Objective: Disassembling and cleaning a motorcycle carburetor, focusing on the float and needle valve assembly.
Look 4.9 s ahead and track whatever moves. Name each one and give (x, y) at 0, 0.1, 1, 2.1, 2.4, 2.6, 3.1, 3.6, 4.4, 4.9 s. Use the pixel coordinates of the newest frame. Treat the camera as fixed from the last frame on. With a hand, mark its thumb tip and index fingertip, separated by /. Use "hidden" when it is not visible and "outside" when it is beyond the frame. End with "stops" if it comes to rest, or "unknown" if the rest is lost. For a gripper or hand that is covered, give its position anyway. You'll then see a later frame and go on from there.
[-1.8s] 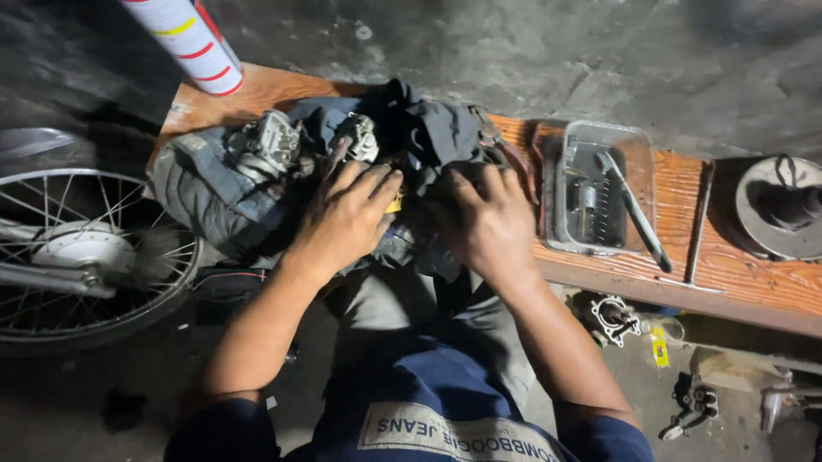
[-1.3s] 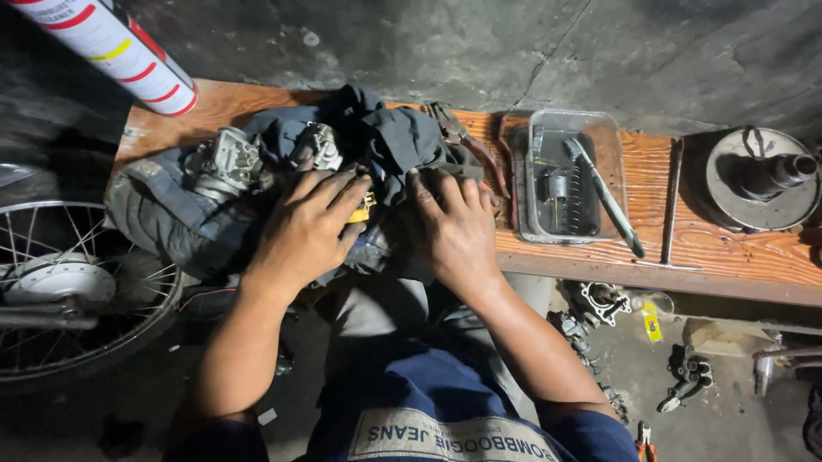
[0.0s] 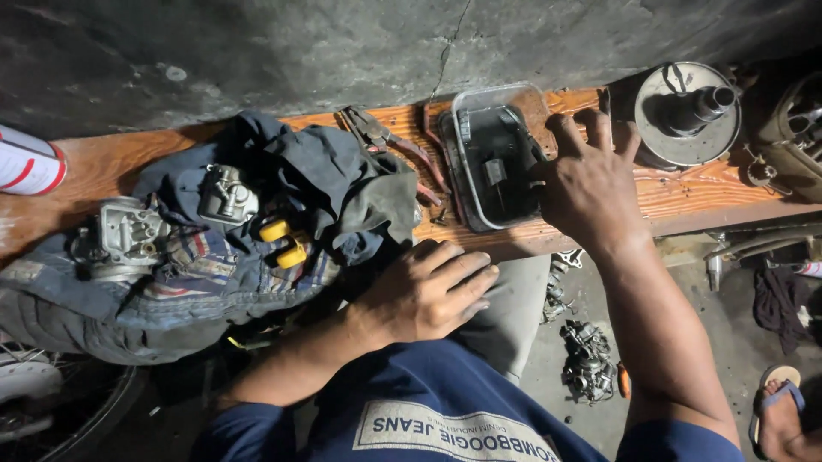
dark blue-grey rag: (331, 184) (331, 184) (331, 184) (283, 193) (292, 186) (288, 187) (285, 186) (293, 181) (283, 189) (276, 194)
tiny metal needle valve: hidden hidden hidden (342, 217) (332, 226) (327, 234) hidden hidden hidden hidden
left hand: (486, 295)/(493, 269) (485, 297)/(492, 270) (458, 289)/(463, 261) (342, 272)/(340, 238) (339, 245)/(350, 231) (350, 236)/(351, 232) (336, 248)/(321, 218) (328, 218)/(314, 216) (343, 226)/(340, 222) (338, 225)/(342, 231)
right hand: (562, 167)/(565, 173) (565, 169)/(567, 174) (545, 174)/(546, 163) (347, 216)/(353, 215) (336, 225)/(342, 225) (327, 231)/(333, 229) (336, 246)/(320, 236) (336, 253)/(331, 239) (339, 255)/(346, 251) (351, 243)/(346, 232)

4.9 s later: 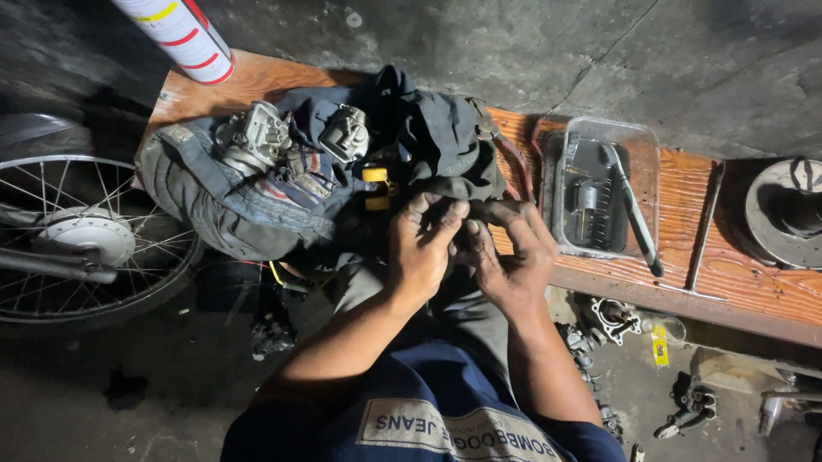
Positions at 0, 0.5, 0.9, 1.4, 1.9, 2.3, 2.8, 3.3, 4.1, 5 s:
yellow carburetor float: (376, 189) (376, 189) (376, 189) (376, 189) (376, 189) (384, 187) (396, 192) (447, 200) (474, 199) (473, 208)
dark blue-grey rag: (441, 149) (440, 148) (438, 148) (437, 149) (438, 149) (426, 124) stops
tiny metal needle valve: hidden (456, 200) (456, 206) (458, 214) (494, 208) (476, 211) (454, 214) (477, 204) (488, 203) (485, 215)
left hand: (463, 201)/(462, 208) (447, 196)/(460, 210) (459, 204)/(456, 216) (454, 206)/(461, 218) (465, 234)/(449, 199) (374, 212)/(375, 165) (391, 215)/(372, 170) (424, 227)/(427, 176) (443, 218)/(472, 185) (442, 230)/(472, 188)
right hand: (478, 218)/(477, 207) (470, 205)/(473, 194) (472, 209)/(467, 197) (467, 215)/(473, 204) (504, 211)/(515, 208) (495, 223)/(505, 218) (456, 220)/(463, 205) (479, 214)/(496, 201) (485, 209)/(516, 177) (487, 218)/(511, 172)

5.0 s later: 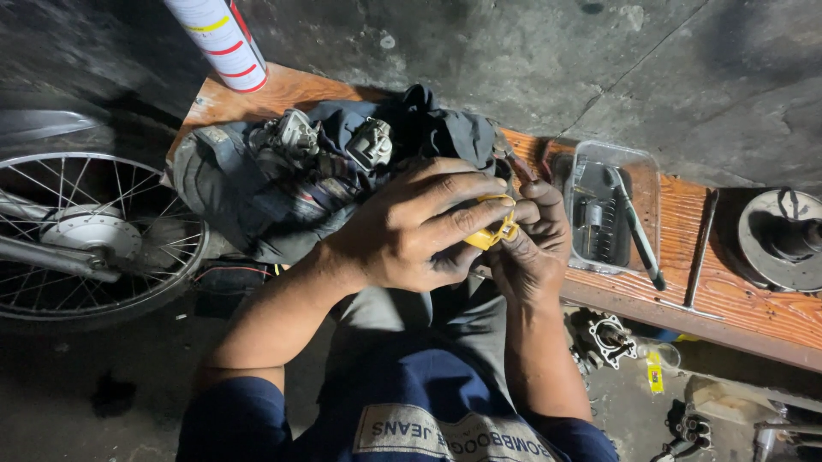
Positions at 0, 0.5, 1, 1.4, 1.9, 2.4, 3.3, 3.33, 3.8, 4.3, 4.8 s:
yellow carburetor float: (492, 223) (494, 224) (487, 218) (482, 218) (478, 224) (480, 216) (477, 204) (476, 203) (450, 198) (425, 184) (401, 178)
metal carburetor body: (285, 139) (285, 139) (285, 139) (285, 139) (285, 139) (285, 139) (290, 140) (291, 139) (292, 143) (286, 129) (321, 139)
left hand: (472, 241)/(508, 202) (481, 242)/(514, 212) (479, 243)/(494, 196) (482, 245)/(494, 200) (478, 246)/(490, 207) (463, 245)/(472, 188) (269, 155)/(281, 87) (273, 163)/(283, 90) (296, 182)/(286, 108) (290, 169)/(270, 101) (319, 184)/(290, 108)
right hand: (510, 233)/(533, 191) (507, 241)/(526, 200) (512, 236)/(535, 206) (504, 236)/(515, 218) (504, 234)/(505, 231) (506, 224)/(509, 222) (507, 226)/(506, 205) (504, 225)/(503, 206) (478, 220)/(476, 200) (458, 219)/(460, 185) (429, 202)/(432, 179)

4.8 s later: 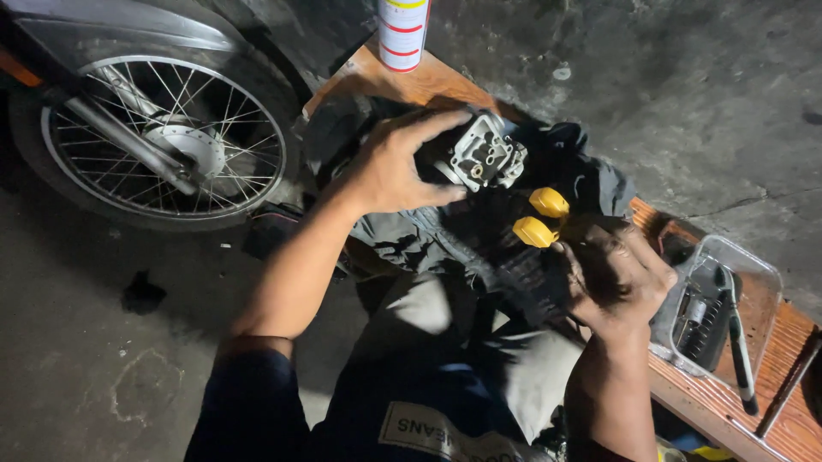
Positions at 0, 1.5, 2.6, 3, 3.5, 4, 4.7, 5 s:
yellow carburetor float: (542, 218) (539, 207) (596, 180) (607, 183) (583, 191) (469, 232) (421, 225) (434, 227)
metal carburetor body: (475, 151) (454, 155) (514, 169) (498, 138) (516, 101) (496, 122) (478, 99) (430, 54)
left hand: (454, 192)/(468, 115) (419, 165)/(430, 134) (524, 204)/(512, 122) (511, 190)/(448, 92) (522, 170)/(480, 27) (490, 180)/(487, 61) (474, 158)/(465, 36) (441, 104)/(409, 4)
right hand: (561, 252)/(576, 231) (554, 246)/(576, 219) (609, 207)/(623, 203) (620, 210)/(637, 207) (601, 219)/(616, 213) (491, 251)/(498, 238) (444, 241)/(451, 231) (463, 244)/(466, 235)

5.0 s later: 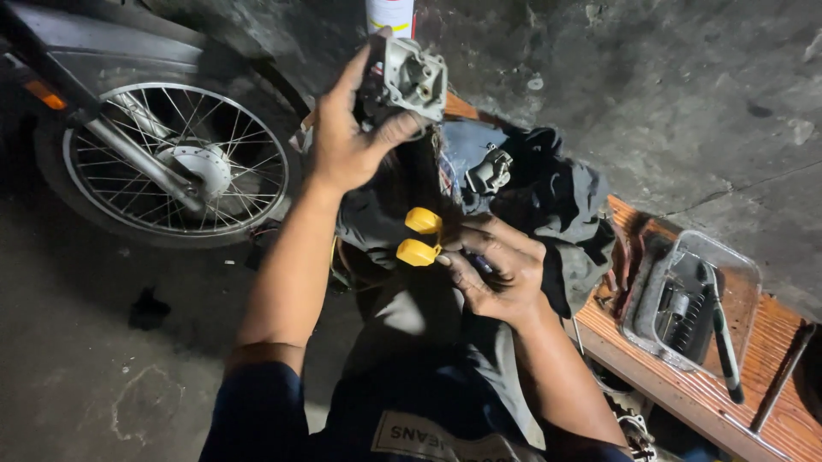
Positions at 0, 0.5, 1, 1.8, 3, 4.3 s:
yellow carburetor float: (420, 237) (431, 236) (450, 245) (595, 243) (614, 191) (589, 209)
metal carburetor body: (408, 81) (307, 75) (448, 127) (526, 217) (564, 225) (561, 225)
left hand: (421, 125)/(388, 37) (322, 117)/(301, 30) (408, 147)/(428, 80) (496, 224)/(521, 184) (577, 281)/(555, 174) (600, 284)/(551, 174)
right hand: (448, 253)/(449, 244) (458, 257)/(459, 246) (471, 267)/(473, 255) (616, 272)/(630, 261) (637, 227)/(646, 211) (613, 238)/(624, 230)

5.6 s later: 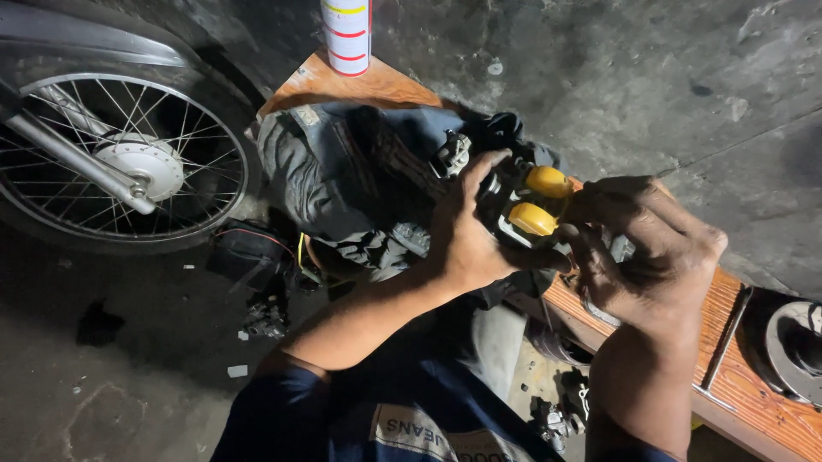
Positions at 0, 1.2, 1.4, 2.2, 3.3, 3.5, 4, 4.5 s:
yellow carburetor float: (541, 201) (539, 192) (541, 193) (546, 197) (543, 190) stops
metal carburetor body: (518, 208) (521, 203) (519, 202) (525, 198) (518, 194) stops
right hand: (574, 236)/(575, 208) (593, 213)/(582, 202) (585, 208)/(580, 202) (578, 223)/(586, 207) (574, 208)/(582, 199) stops

